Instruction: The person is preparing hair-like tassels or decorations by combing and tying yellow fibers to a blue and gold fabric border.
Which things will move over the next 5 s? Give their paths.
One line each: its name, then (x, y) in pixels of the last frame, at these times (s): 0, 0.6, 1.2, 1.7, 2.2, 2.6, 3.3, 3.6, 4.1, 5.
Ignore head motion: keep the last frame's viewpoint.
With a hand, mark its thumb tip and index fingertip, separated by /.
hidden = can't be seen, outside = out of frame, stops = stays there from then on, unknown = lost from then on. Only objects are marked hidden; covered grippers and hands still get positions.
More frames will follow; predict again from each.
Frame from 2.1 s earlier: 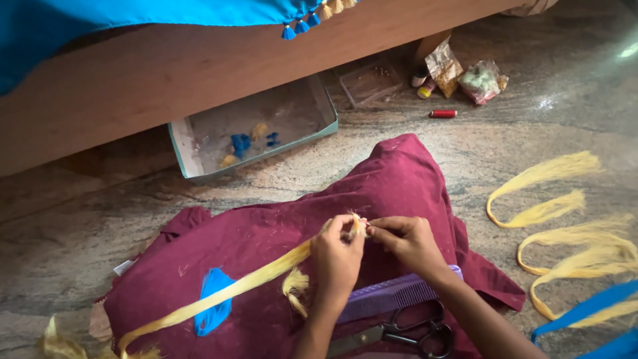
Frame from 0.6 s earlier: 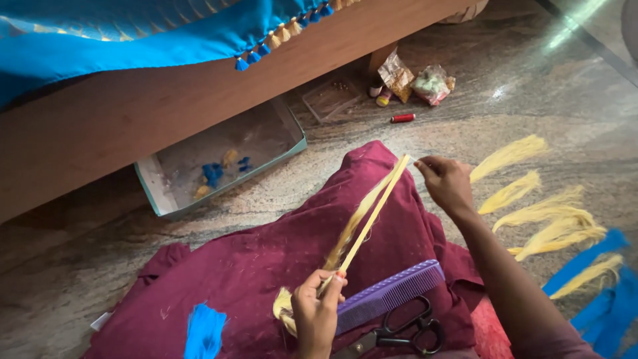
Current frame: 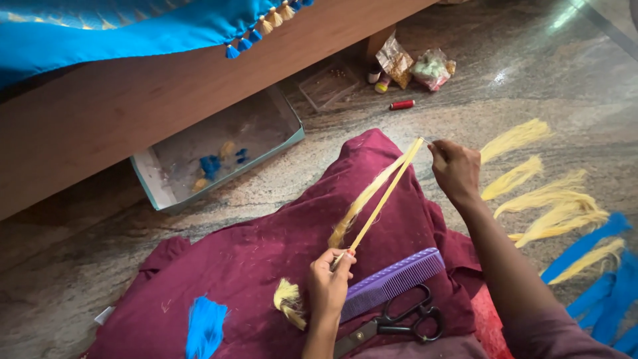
long yellow thread bundle: (384, 193) (387, 185) (454, 62) (394, 177) (389, 162) (390, 144) (393, 138) (417, 162) (414, 154) (424, 139)
thin metal needle: (427, 143) (433, 135) (481, 45) (436, 61) (382, 81) (387, 17) (403, 7) (424, 120) (433, 115) (441, 111)
left hand: (349, 253)/(354, 255) (347, 249)/(352, 251) (339, 188)/(335, 183) (371, 139)/(367, 131) (373, 125)/(372, 108) (379, 87)/(380, 85) (393, 62)/(398, 45) (425, 42)/(437, 49) (304, 175)/(313, 176) (333, 187)/(340, 188)
right hand: (431, 145)/(433, 146) (437, 138)/(438, 137) (480, 54)/(481, 51) (397, 135)/(383, 132) (382, 92)/(369, 84) (389, 14)/(374, 31) (400, 7)/(387, 21) (428, 97)/(427, 93) (451, 174)/(448, 171) (431, 133)/(437, 127)

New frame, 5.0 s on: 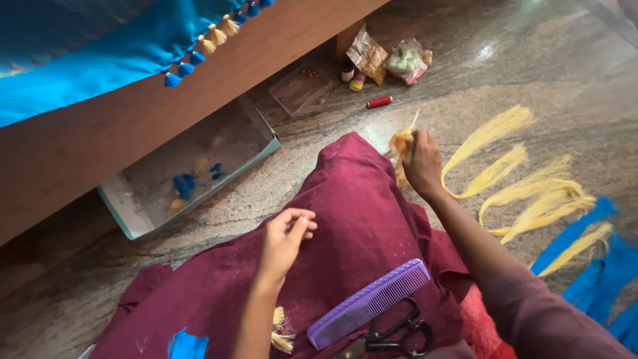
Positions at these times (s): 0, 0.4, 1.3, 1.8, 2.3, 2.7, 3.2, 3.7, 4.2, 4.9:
long yellow thread bundle: (401, 150) (358, 153) (389, 192) (321, 121) (382, 47) (402, 153) (369, 209) (355, 219) (343, 220) (335, 235)
purple comb: (369, 303) (369, 303) (369, 303) (369, 303) (350, 314) (378, 233) (360, 174) (418, 111) (419, 121) (368, 167)
thin metal needle: (415, 120) (383, 127) (332, 76) (260, 3) (346, 108) (372, 140) hidden hidden hidden (294, 266)
left hand: (305, 217)/(313, 215) (324, 159)/(327, 149) (378, 79)/(381, 64) outside outside (369, 152)/(377, 151) (341, 231)/(351, 231) (320, 245)/(330, 249) (308, 251)/(318, 252) (292, 277)/(299, 264)
right hand: (407, 143)/(412, 136) (375, 151)/(370, 150) (418, 136)/(407, 103) (383, 183)/(381, 169) (383, 314)/(369, 285) (414, 260)/(413, 258) (402, 195)/(398, 182) (414, 166)/(410, 164) (418, 159)/(419, 143) (393, 198)/(385, 175)

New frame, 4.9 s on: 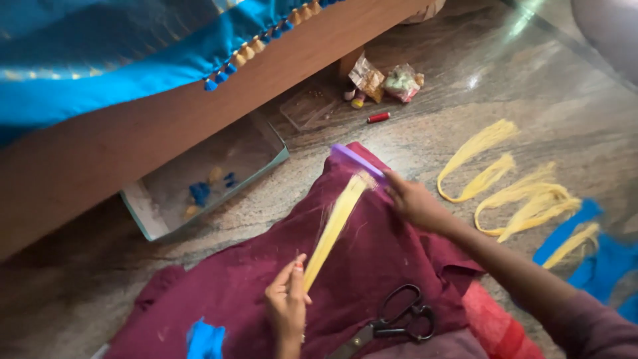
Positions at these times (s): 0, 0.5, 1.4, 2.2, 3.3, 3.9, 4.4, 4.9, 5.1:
long yellow thread bundle: (334, 229) (328, 233) (334, 225) (332, 227) (338, 222) (331, 228) (349, 219) (399, 73) (384, 139)
purple comb: (361, 166) (337, 161) (338, 165) (325, 181) (353, 238) (343, 214) (470, 135) (485, 168) (475, 165)
thin metal needle: (297, 257) (294, 263) (309, 270) (311, 273) (313, 279) (308, 277) (334, 178) (373, 28) (358, 72)
left hand: (296, 267)/(301, 256) (293, 274)/(295, 263) (310, 270)/(308, 263) (311, 274)/(309, 267) (315, 277)/(311, 268) (309, 277)/(300, 263) (352, 171)/(363, 170) (374, 48)/(388, 38) (351, 153)/(362, 150)
right hand: (385, 192)/(377, 173) (383, 188)/(375, 162) (375, 192)/(356, 180) (371, 194)/(355, 172) (421, 244)/(383, 231) (404, 221)/(374, 206) (473, 159)/(467, 157) (485, 183)/(480, 179) (473, 183)/(469, 177)

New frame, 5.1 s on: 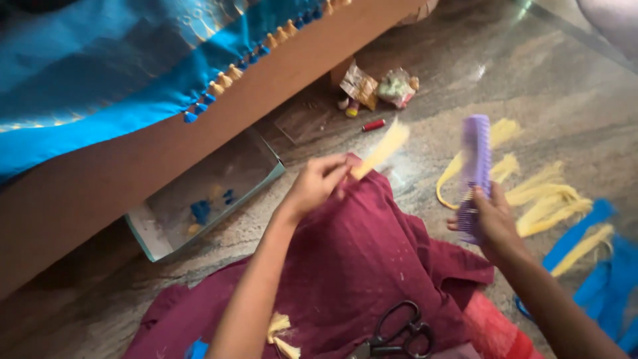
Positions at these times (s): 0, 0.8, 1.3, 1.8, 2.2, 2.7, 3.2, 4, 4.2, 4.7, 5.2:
long yellow thread bundle: (380, 152) (348, 221) (334, 235) (332, 233) (322, 238) (323, 206) (298, 188) (273, 220) (270, 223) (298, 202) (306, 171)
purple comb: (475, 176) (340, 232) (345, 243) (334, 247) (372, 237) (347, 312) stops
thin metal needle: (347, 90) (308, 221) (291, 278) (288, 281) (272, 252) (266, 139) (238, 72) (206, 117) (206, 120) (192, 74) hidden
left hand: (347, 167)/(358, 163) (305, 258)/(307, 242) (290, 277)/(289, 266) (288, 278)/(286, 270) (276, 253)/(274, 257) (282, 179)/(294, 170) (285, 234)/(289, 229) (224, 165)/(227, 158) (223, 167)/(228, 159) (302, 198)/(291, 150) (288, 223)/(292, 215)
right hand: (475, 192)/(472, 185) (397, 239)/(386, 225) (402, 250)/(388, 232) (394, 256)/(370, 243) (407, 240)/(400, 235) (260, 152)/(256, 151) (227, 88)/(222, 75) (199, 130)/(201, 128) (198, 133)/(200, 127) (181, 81)/(185, 79) (226, 42)/(227, 36)

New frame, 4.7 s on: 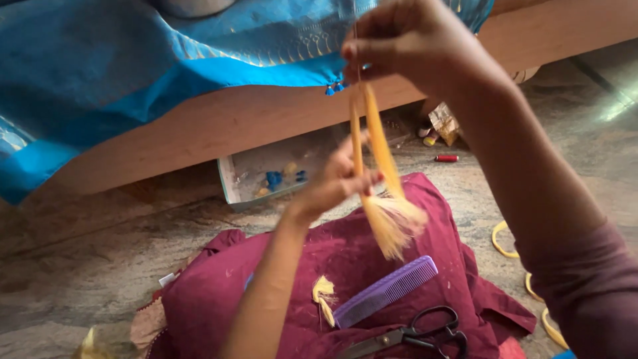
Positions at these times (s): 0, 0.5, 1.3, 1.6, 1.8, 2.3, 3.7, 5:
long yellow thread bundle: (381, 175) (405, 147) (335, 175) (325, 154) (321, 154) (321, 172) (305, 162) (320, 152)
thin metal needle: (356, 50) hidden hidden (304, 127) (303, 127) (303, 130) (290, 108) (306, 98)
left hand: (379, 176)/(379, 138) (334, 209)/(339, 204) (297, 117)/(300, 116) (293, 121)/(296, 122) (291, 121)/(296, 125) (291, 122)/(298, 124) (290, 123)/(291, 121) (305, 116)/(316, 117)
right hand: (349, 52)/(346, 53) (391, 35)/(389, 32) (318, 151)/(316, 149) (310, 134)/(309, 133) (309, 135)/(309, 133) (308, 135)/(307, 136) (317, 131)/(319, 120) (308, 85)/(309, 83)

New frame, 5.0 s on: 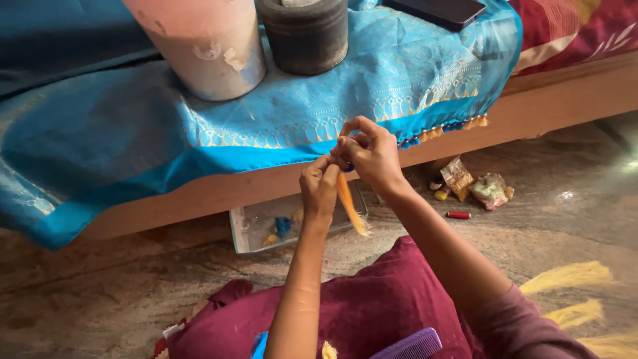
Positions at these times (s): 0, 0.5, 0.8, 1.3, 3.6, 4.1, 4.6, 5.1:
long yellow thread bundle: (349, 202) (349, 202) (345, 203) (370, 211) (349, 95) (345, 228) (333, 222) (329, 205)
left hand: (335, 165)/(346, 166) (333, 166)/(345, 164) (332, 162)/(348, 160) (341, 162)/(353, 163) (331, 178)/(321, 159) (326, 179)/(317, 188) (320, 181)/(312, 192) (320, 183)/(314, 169)
right hand: (342, 138)/(342, 136) (343, 132)/(344, 133) (353, 134)/(350, 131) (359, 129)/(359, 130) outside/(431, 2) (365, 307)/(372, 313) (333, 184)/(329, 208) (332, 180)/(324, 181)

